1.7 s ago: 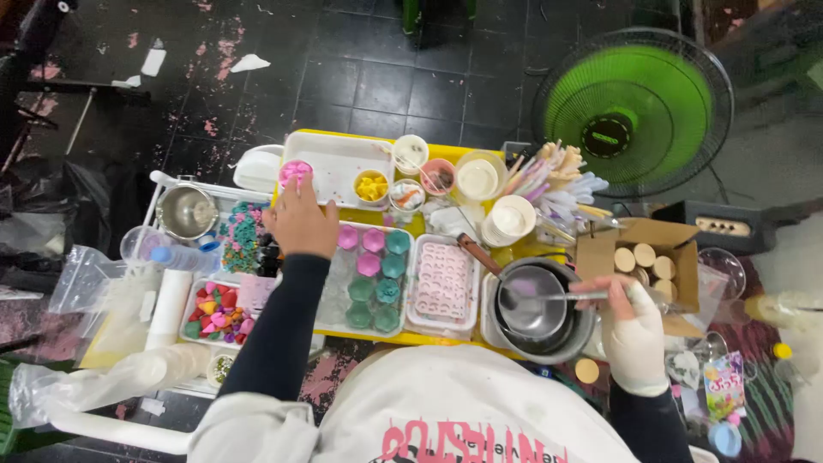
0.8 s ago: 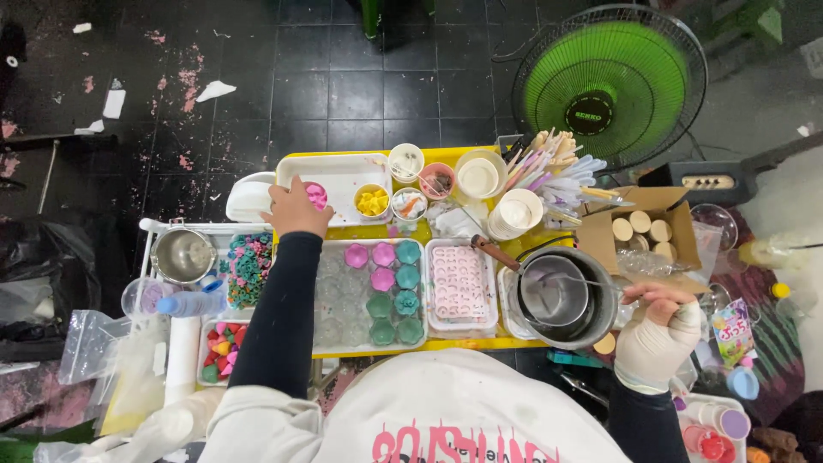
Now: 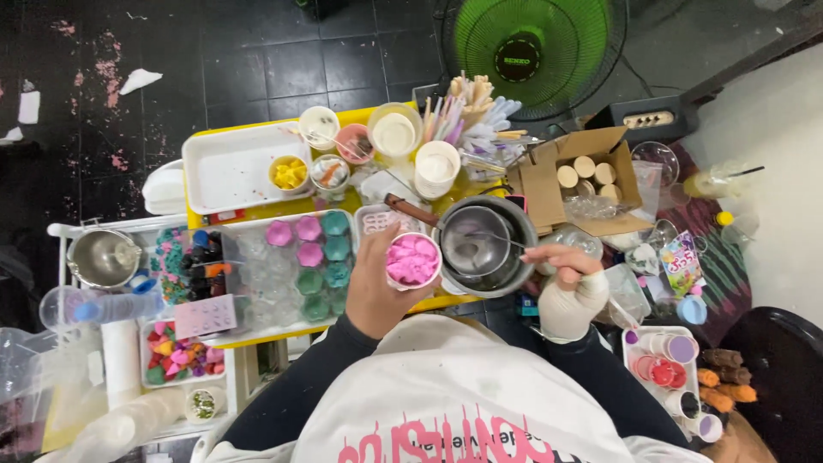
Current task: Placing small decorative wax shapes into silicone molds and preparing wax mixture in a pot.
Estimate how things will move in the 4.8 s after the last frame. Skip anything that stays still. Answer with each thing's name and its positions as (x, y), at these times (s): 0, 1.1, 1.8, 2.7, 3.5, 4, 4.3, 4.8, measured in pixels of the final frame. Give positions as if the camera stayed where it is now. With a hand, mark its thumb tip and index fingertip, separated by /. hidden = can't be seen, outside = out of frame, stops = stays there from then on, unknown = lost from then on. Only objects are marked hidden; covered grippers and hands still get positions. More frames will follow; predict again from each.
white paper cup: (413, 261) (491, 240) (500, 238) (466, 215) (478, 224) (481, 229) (476, 233) (485, 233)
long metal spoon: (514, 243) (532, 247) (536, 244) (554, 264) (528, 273) (540, 276) (531, 280) (538, 279)
pink wax chunks: (411, 260) hidden hidden (497, 253) stops
left hand: (435, 280)/(397, 225) (505, 248)/(498, 236) (498, 245)/(506, 235) (433, 171)/(469, 188) (454, 181)/(483, 201) (462, 180)/(488, 203) (460, 182)/(482, 207) (474, 184)/(492, 210)
right hand: (564, 278)/(558, 262) (549, 253)/(545, 240) (551, 252)/(548, 239) (649, 365)/(610, 321) (559, 354)/(559, 319) (578, 362)/(569, 319) (569, 361)/(562, 323) (551, 349)/(557, 317)

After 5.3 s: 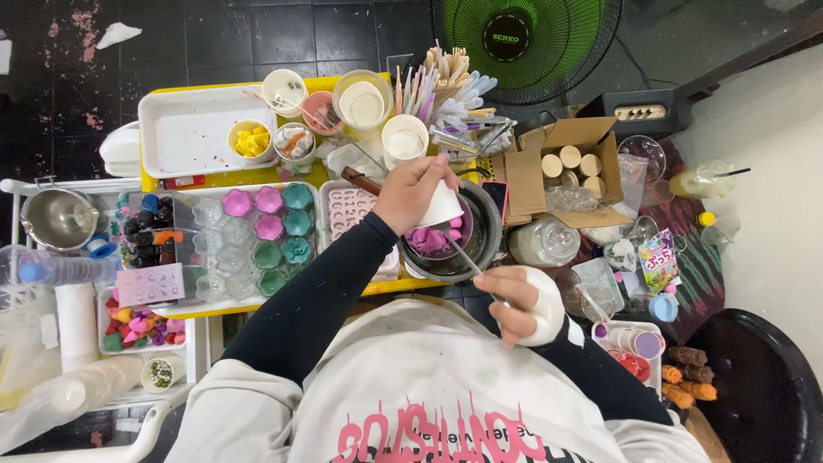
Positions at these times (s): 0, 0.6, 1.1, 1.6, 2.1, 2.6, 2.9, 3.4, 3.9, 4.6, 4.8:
white paper cup: (441, 205) (427, 190) (423, 202) (423, 191) (428, 205) (434, 208) (436, 208) (434, 206) (442, 207) (435, 198) (438, 196)
long metal spoon: (473, 265) (470, 257) (486, 243) (498, 258) (510, 216) (492, 249) (474, 263) (473, 255) (483, 243) (509, 252) (505, 244)
left hand: (442, 159)/(449, 188) (416, 160)/(427, 167) (408, 171)/(422, 177) (398, 158)/(419, 160) (418, 170)/(429, 178) (430, 175)/(430, 181) (429, 174)/(435, 185) (427, 170)/(435, 181) (450, 174)/(453, 186) (424, 166)/(438, 175) (430, 157)/(452, 164)
right hand: (499, 337)/(500, 305) (497, 324)/(502, 291) (539, 284)/(526, 271) (589, 366)/(561, 313) (594, 279)/(576, 252) (538, 323)/(530, 295) (480, 334)/(494, 312) (485, 328)/(498, 296) (512, 302)/(509, 275) (606, 361)/(571, 312) (601, 355)/(571, 303)

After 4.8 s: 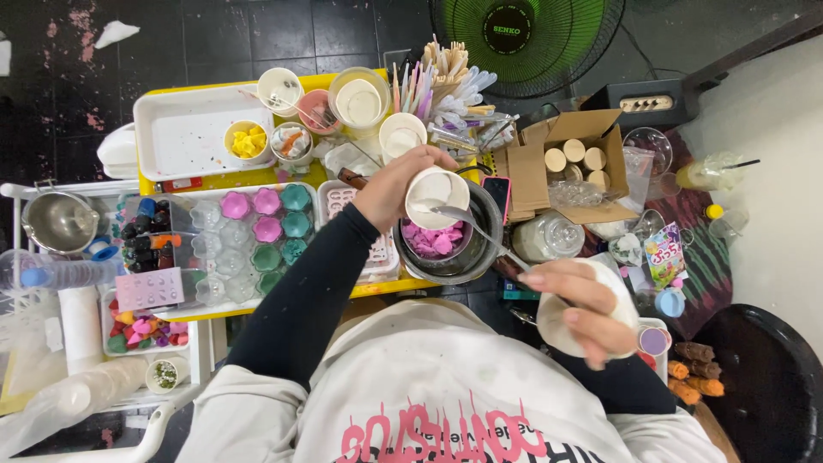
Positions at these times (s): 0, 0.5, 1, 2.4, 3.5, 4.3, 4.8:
white paper cup: (436, 198) (435, 204) (433, 184) (305, 197) (397, 134) stops
long metal spoon: (504, 251) (487, 243) (484, 258) (459, 240) (461, 238) (468, 234) (491, 219)
left hand: (428, 157)/(450, 165) (430, 162)/(453, 177) (418, 153)/(435, 159) (304, 230)/(269, 164) (394, 174)/(377, 166) (368, 205)/(379, 196) (362, 200)/(384, 191)
right hand: (603, 367)/(572, 313) (554, 311)/(531, 275) (519, 312)/(520, 289) (521, 278)/(519, 268) (491, 289)/(493, 272) (498, 206)/(489, 215) (488, 210)/(475, 205)

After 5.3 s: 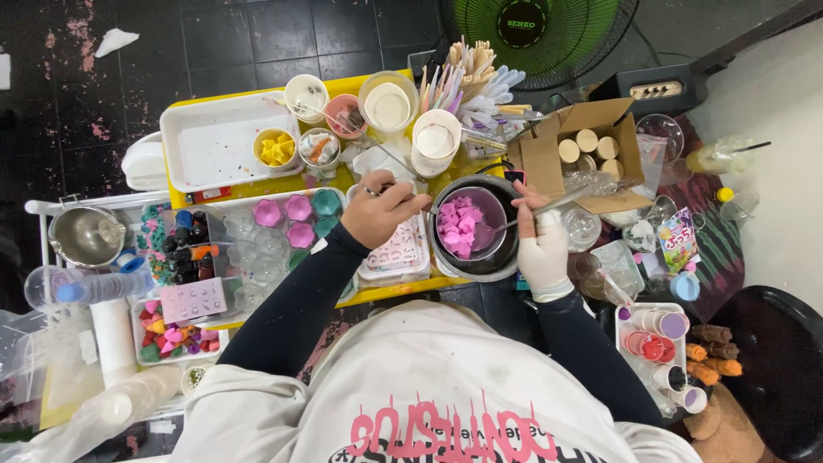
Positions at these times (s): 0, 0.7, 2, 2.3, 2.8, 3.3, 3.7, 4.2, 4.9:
long metal spoon: (534, 212) (518, 179) (523, 224) (514, 228) (493, 222) (524, 250) (488, 264) (490, 235) (488, 274)
left hand: (415, 209)/(426, 198) (409, 210)/(425, 200) (403, 249)/(421, 230) (406, 248)/(421, 230) (401, 252)/(422, 230) (402, 248)/(421, 230) stops
right hand: (522, 207)/(515, 204) (490, 205)/(499, 205) (535, 214)/(526, 216) (522, 230)/(524, 225) (502, 230)/(501, 229) (555, 258)/(564, 251) (504, 275)/(507, 281) (505, 252)/(500, 257) (500, 284)/(500, 284)

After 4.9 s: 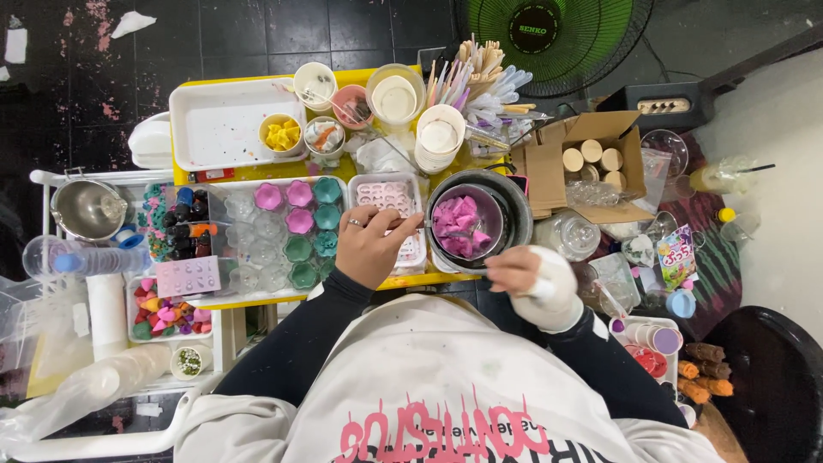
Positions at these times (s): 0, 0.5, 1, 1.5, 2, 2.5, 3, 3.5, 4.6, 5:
long metal spoon: (481, 264) (491, 219) (472, 271) (499, 220) (506, 229) (508, 219) (520, 233) (513, 249) (380, 228) (380, 228)
left hand: (402, 233)/(419, 216) (401, 228)/(420, 215) (398, 227)/(421, 215) (400, 228)/(419, 218) (402, 229)/(421, 219) (403, 232)/(420, 220) (417, 239)/(423, 221) (352, 258)/(357, 241) (131, 231)/(118, 221) (147, 224)/(131, 217)
right hand: (492, 276)/(492, 273) (501, 247)/(496, 242) (484, 294)/(481, 286) (509, 244)/(499, 241) (518, 249)/(517, 248) (531, 235)/(536, 227) (536, 249)/(550, 245) (571, 259)/(564, 271) (204, 293)/(204, 278) (229, 295)/(230, 282)

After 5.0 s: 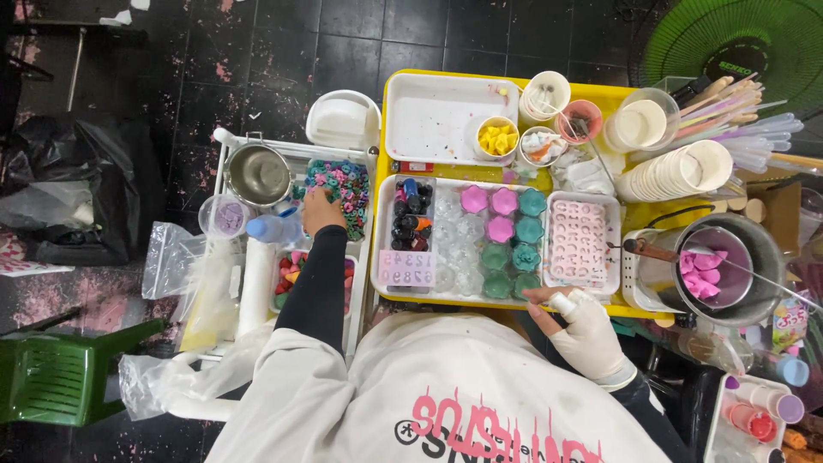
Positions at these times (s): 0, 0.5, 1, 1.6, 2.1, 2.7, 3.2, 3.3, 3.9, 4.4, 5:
left hand: (339, 202)/(328, 194) (335, 194)/(324, 194) (429, 253)/(429, 240) (470, 274)/(457, 251) (329, 215)/(313, 204) (326, 206)/(320, 201) (291, 205)/(303, 201) (297, 199)/(306, 196) (324, 205)/(322, 193) (325, 206)/(315, 196) (319, 198)/(311, 194)
right hand: (531, 310)/(529, 295) (524, 303)/(522, 288) (494, 257)/(475, 235) (488, 263)/(481, 251) (517, 280)/(504, 262) (525, 280)/(516, 268) stops

